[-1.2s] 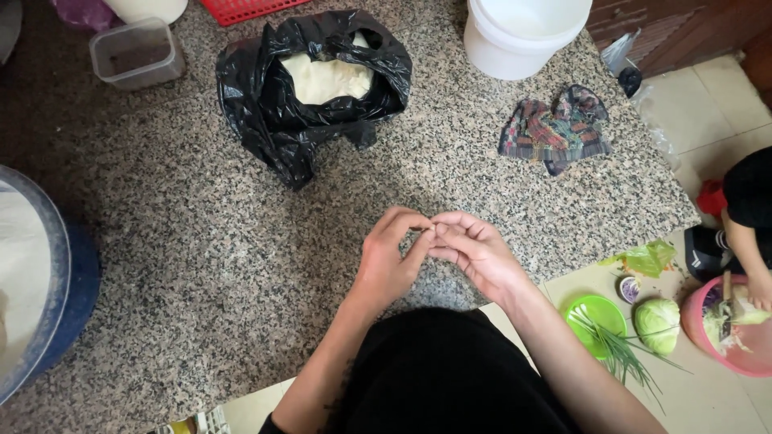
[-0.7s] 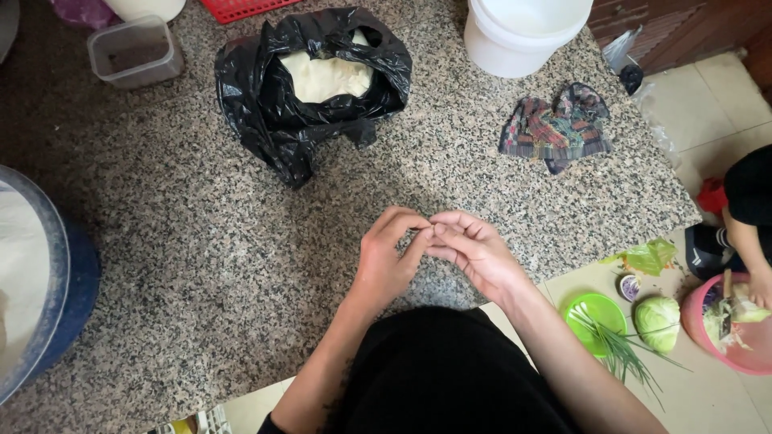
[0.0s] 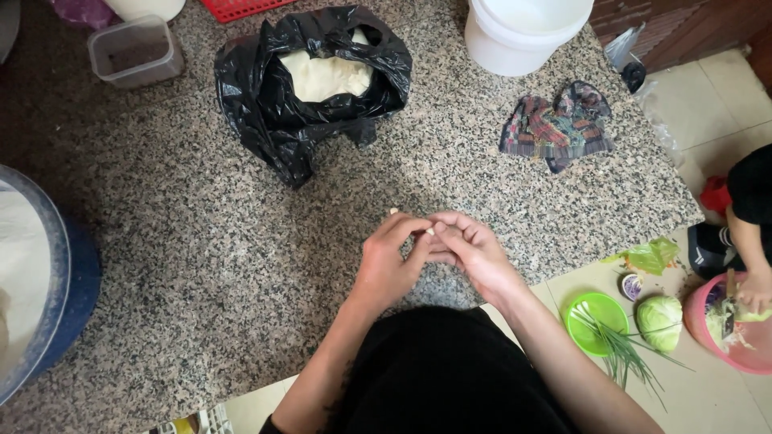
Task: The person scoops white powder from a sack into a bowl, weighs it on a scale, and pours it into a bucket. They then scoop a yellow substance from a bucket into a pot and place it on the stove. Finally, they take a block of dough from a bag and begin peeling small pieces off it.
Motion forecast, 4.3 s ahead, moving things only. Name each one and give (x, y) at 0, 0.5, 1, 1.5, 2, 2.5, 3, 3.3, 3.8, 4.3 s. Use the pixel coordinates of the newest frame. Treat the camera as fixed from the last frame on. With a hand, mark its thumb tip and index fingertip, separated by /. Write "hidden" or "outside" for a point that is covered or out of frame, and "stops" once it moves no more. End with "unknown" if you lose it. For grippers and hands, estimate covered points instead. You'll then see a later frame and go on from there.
small lump of white dough: hidden hidden (458, 244) (454, 248) (437, 226) (439, 238) (440, 243) (433, 244) (446, 257) hidden
tiny dough ball: (431, 230) (403, 227) (386, 217) stops
tiny dough ball: hidden hidden hidden hidden hidden hidden hidden hidden (400, 221) (428, 231)
left hand: (430, 236)/(433, 226) (404, 229)/(404, 225) (387, 220)/(385, 216) (384, 222)/(384, 213) (431, 237)/(428, 213) (427, 238)/(433, 231) (425, 240)/(432, 236) (416, 230)/(418, 232) (399, 224)/(397, 221) (430, 237)/(439, 222)
right hand: (433, 223)/(424, 218) (430, 232)/(423, 227) (449, 250)/(452, 225) (451, 262)/(452, 240) (435, 235)/(439, 206) (422, 252)/(424, 210) (422, 251)/(424, 235) (426, 256)/(424, 248) (444, 253)/(447, 248) (431, 236)/(426, 227)

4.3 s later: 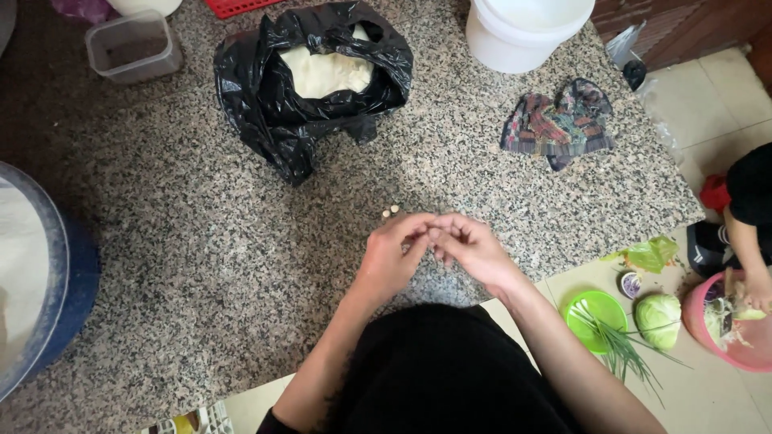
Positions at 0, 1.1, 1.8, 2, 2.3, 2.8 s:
left hand: (431, 235)/(440, 220) (429, 235)/(437, 225) (419, 227)/(424, 224) (422, 232)/(420, 227) (428, 237)/(431, 230) (429, 234)/(432, 229)

